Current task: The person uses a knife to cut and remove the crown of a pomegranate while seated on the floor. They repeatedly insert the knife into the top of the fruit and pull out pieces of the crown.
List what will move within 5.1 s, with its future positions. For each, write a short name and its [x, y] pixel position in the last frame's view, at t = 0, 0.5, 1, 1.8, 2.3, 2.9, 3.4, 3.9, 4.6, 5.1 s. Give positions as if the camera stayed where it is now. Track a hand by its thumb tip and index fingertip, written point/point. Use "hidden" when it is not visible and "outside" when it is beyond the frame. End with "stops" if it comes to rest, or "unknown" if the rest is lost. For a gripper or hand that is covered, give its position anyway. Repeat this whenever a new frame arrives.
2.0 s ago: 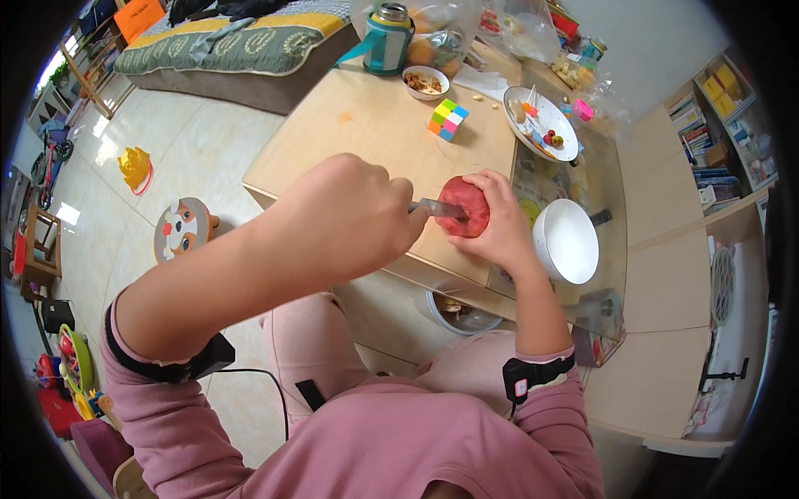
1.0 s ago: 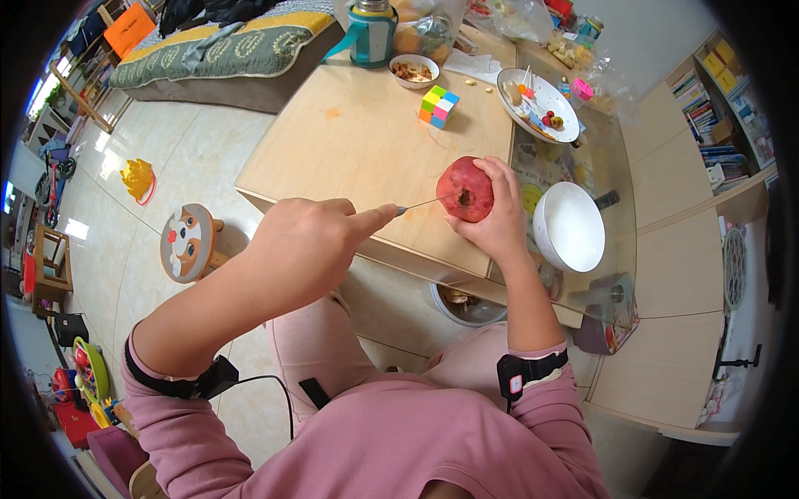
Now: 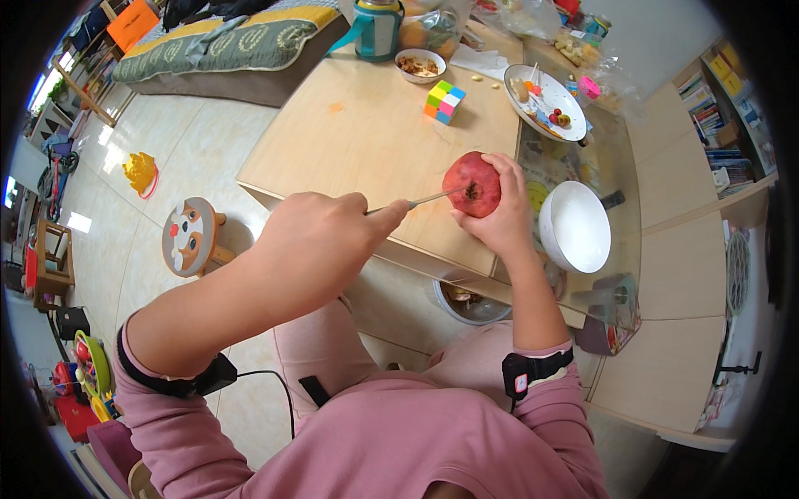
red pomegranate: [472, 185] [471, 183] [477, 184] [479, 185] [482, 185] [478, 185] [476, 186] [478, 187] [485, 187] [497, 188]
steel knife: [404, 205] [395, 218] [387, 230] [398, 235] [405, 227] [411, 221] [413, 221] [416, 218] [406, 152] [402, 157]
pomegranate crown piece: [473, 191] [473, 191] [473, 191] [473, 191] [473, 191] [488, 175] [486, 178] [491, 178] [499, 178] [500, 172]
left hand: [350, 244]/[395, 204] [364, 223]/[409, 198] [353, 259]/[378, 226] [370, 261]/[388, 234] [380, 254]/[394, 225] [385, 249]/[399, 222] [382, 247]/[399, 221] [387, 245]/[404, 218] [381, 179]/[406, 157] [498, 224]/[500, 157]
right hand: [458, 211]/[484, 159] [457, 208]/[482, 158] [457, 208]/[494, 160] [459, 209]/[496, 161] [462, 208]/[498, 161] [468, 201]/[501, 158] [491, 198]/[494, 166] [495, 194]/[507, 184] [502, 194]/[513, 186] [506, 191]/[514, 177]

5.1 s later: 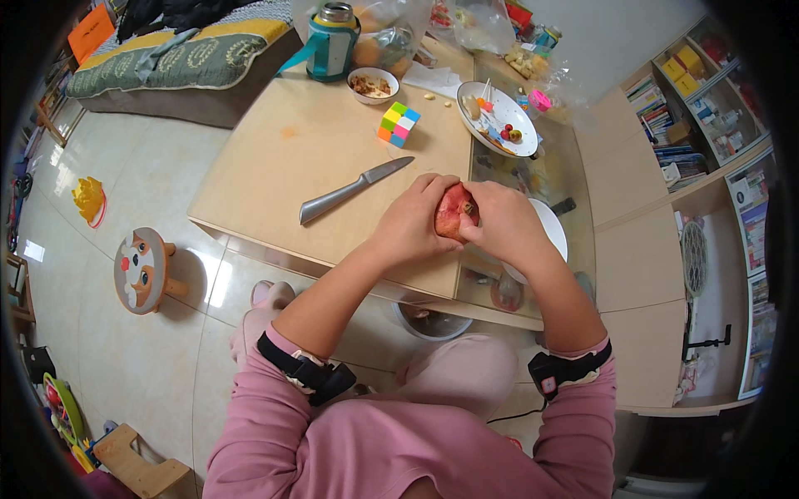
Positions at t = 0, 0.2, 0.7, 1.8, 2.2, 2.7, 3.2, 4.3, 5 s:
red pomegranate: [454, 211] [454, 212] [455, 215] [454, 215] [449, 213] [443, 209] [444, 210] [442, 218] [439, 216]
pomegranate crown piece: [468, 207] [470, 208] [469, 206] [474, 202] [501, 263] hidden hidden hidden hidden
left hand: [457, 246]/[456, 180] [456, 246]/[457, 184] [455, 249]/[458, 184] [452, 249]/[457, 183] [450, 249]/[450, 182] [448, 247]/[445, 178] [447, 245]/[444, 178] [443, 257]/[440, 186] [430, 251]/[439, 183]
right hand: [463, 214]/[471, 199] [467, 216]/[472, 199] [473, 216]/[473, 200] [480, 208]/[472, 199] [503, 275]/[492, 258] [439, 326]/[441, 318] [485, 296]/[484, 266] [446, 216]/[454, 191] [426, 252]/[451, 188]

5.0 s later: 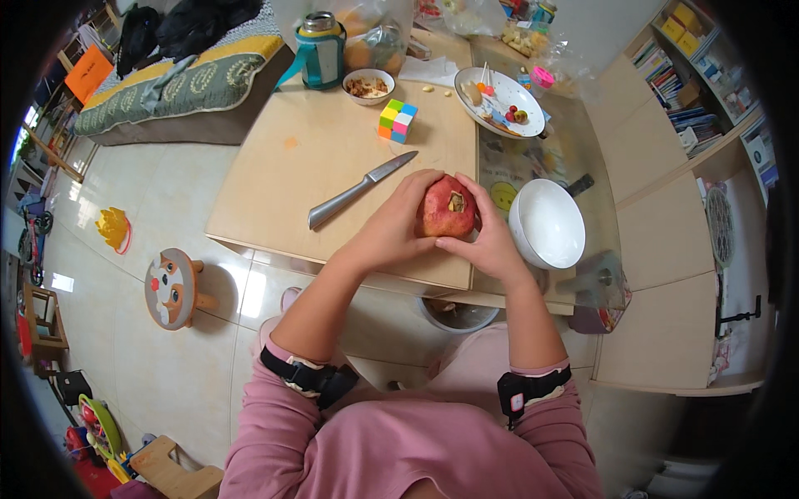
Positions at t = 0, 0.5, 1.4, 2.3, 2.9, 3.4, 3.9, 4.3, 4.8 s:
red pomegranate: [447, 207] [431, 213] [429, 216] [430, 216] [426, 217] [429, 216] [431, 213] [432, 212] [438, 204]
steel knife: [362, 186] [351, 185] [349, 262] [369, 262] [360, 262] [352, 260] [360, 261] [366, 262] [374, 258]
pale pomegranate pith piece: [456, 201] [437, 209] [428, 217] [430, 213] [424, 216] [429, 214] [435, 208] [435, 203] [442, 196]
left hand: [442, 243]/[442, 174] [341, 200]/[339, 188] [304, 302]/[333, 271] [330, 314]/[357, 271] [319, 304]/[349, 271] [315, 293]/[341, 270] [333, 289]/[351, 271] [343, 287]/[358, 271] [351, 284]/[366, 268]
right hand: [438, 244]/[457, 178] [417, 241]/[444, 184] [416, 241]/[437, 190] [413, 238]/[437, 187] [413, 242]/[432, 190] [414, 240]/[436, 188] [420, 240]/[442, 186] [420, 238]/[446, 183] [447, 214]/[449, 191]

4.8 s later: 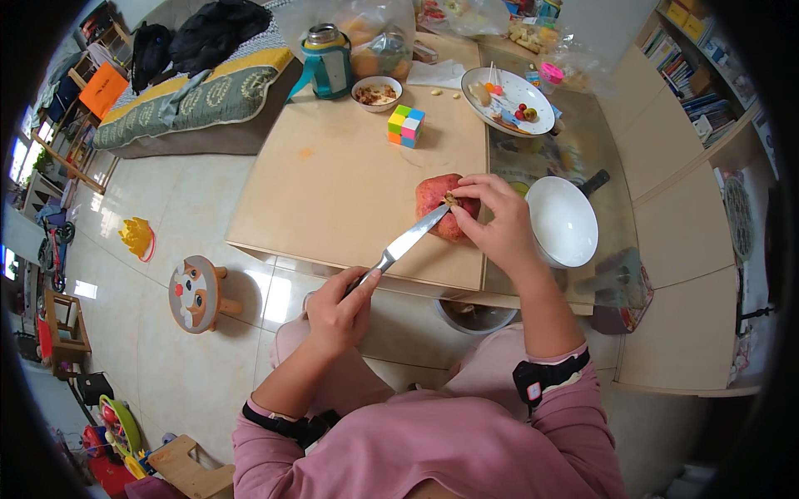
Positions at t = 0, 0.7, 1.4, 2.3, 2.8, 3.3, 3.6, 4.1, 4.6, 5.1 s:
red pomegranate: [447, 206] [454, 204] [463, 206] [466, 206] [463, 203] [457, 199] [454, 199] [456, 200] stops
steel knife: [386, 261] [376, 208] [434, 157] [437, 156] [434, 157] [424, 155] [423, 154] [421, 156] [415, 170] [423, 168]
pale pomegranate pith piece: [451, 198] [471, 196] [481, 200] [488, 196] [495, 194] [483, 333] [481, 326] hidden hidden hidden
left hand: [365, 287]/[378, 271] [368, 250]/[378, 215] [471, 246]/[445, 169] [470, 244]/[446, 167] [467, 242]/[442, 167] [462, 235]/[435, 163] [461, 233]/[434, 162] [463, 237]/[431, 166] [465, 237]/[429, 184] [470, 240]/[437, 177]
right hand: [457, 216]/[457, 193] [473, 201]/[478, 193] [483, 208]/[491, 194] [486, 200]/[492, 194] [491, 199]/[493, 194] [489, 335]/[492, 326] [485, 328]/[487, 325] [485, 320]/[481, 320] [482, 196]/[485, 187] [484, 199]/[486, 196]

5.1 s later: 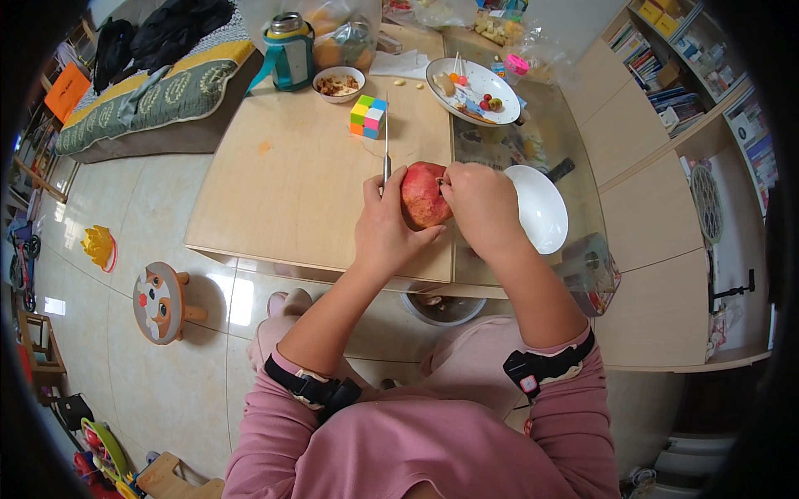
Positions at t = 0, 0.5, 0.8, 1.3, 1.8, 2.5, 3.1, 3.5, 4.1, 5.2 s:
red pomegranate: [426, 195] [428, 195] [429, 194] [408, 210] [423, 269] [482, 251] [446, 256] [439, 248] [439, 248] [473, 339]
steel knife: [387, 160] [389, 160] [388, 160] [367, 182] [381, 217] [370, 267] [319, 284] [326, 278] [331, 275] [391, 360]
left hand: [438, 231]/[402, 168] [440, 227]/[404, 170] [439, 226]/[402, 170] [414, 233]/[380, 190] [424, 309]/[397, 236] [332, 301]/[342, 264] [266, 312]/[308, 287] [278, 315]/[320, 280] [291, 318]/[327, 275] [344, 390]/[385, 365]
right hand: [451, 189]/[453, 186] [448, 183]/[454, 182] [449, 183]/[454, 177] [469, 294]/[449, 288] [453, 328]/[471, 283] [457, 297]/[504, 218] [431, 294]/[459, 221] [428, 282]/[450, 215] [428, 283]/[449, 217] [459, 370]/[484, 316]

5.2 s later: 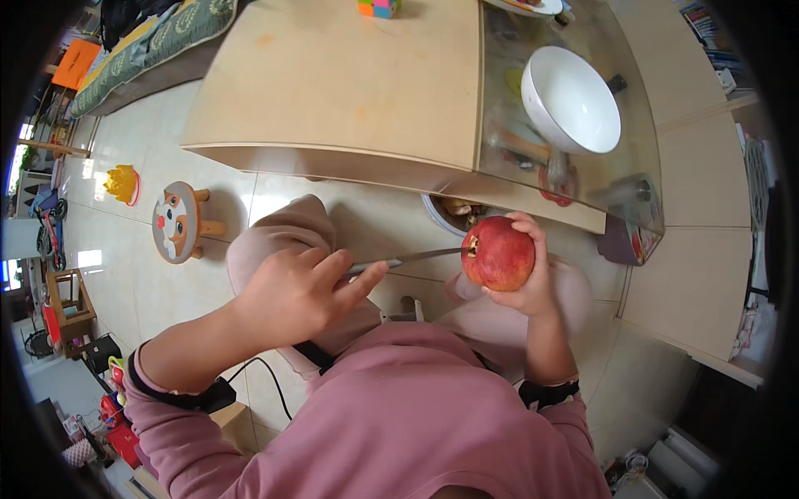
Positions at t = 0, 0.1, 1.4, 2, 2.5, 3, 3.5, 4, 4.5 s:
red pomegranate: [498, 253] [501, 253] [556, 251] [555, 250] [560, 249] [565, 249] [575, 241] [613, 222] [464, 162]
steel knife: [390, 263] [394, 261] [412, 271] [418, 273] [418, 274] [419, 268] [420, 270] [381, 250] [382, 124]
left hand: [331, 297]/[380, 267] [342, 293]/[390, 265] [351, 298]/[397, 275] [358, 303]/[407, 278] [357, 309]/[404, 280] [361, 306]/[408, 275] [350, 304]/[409, 272] [340, 279]/[371, 250] [404, 218]/[371, 138]
right hand: [479, 290]/[514, 225] [483, 289]/[517, 228] [539, 302]/[575, 214] [534, 296]/[573, 214] [537, 291]/[577, 216] [538, 291]/[583, 218] [573, 297]/[594, 188] [639, 289]/[612, 168] [488, 211]/[468, 122]

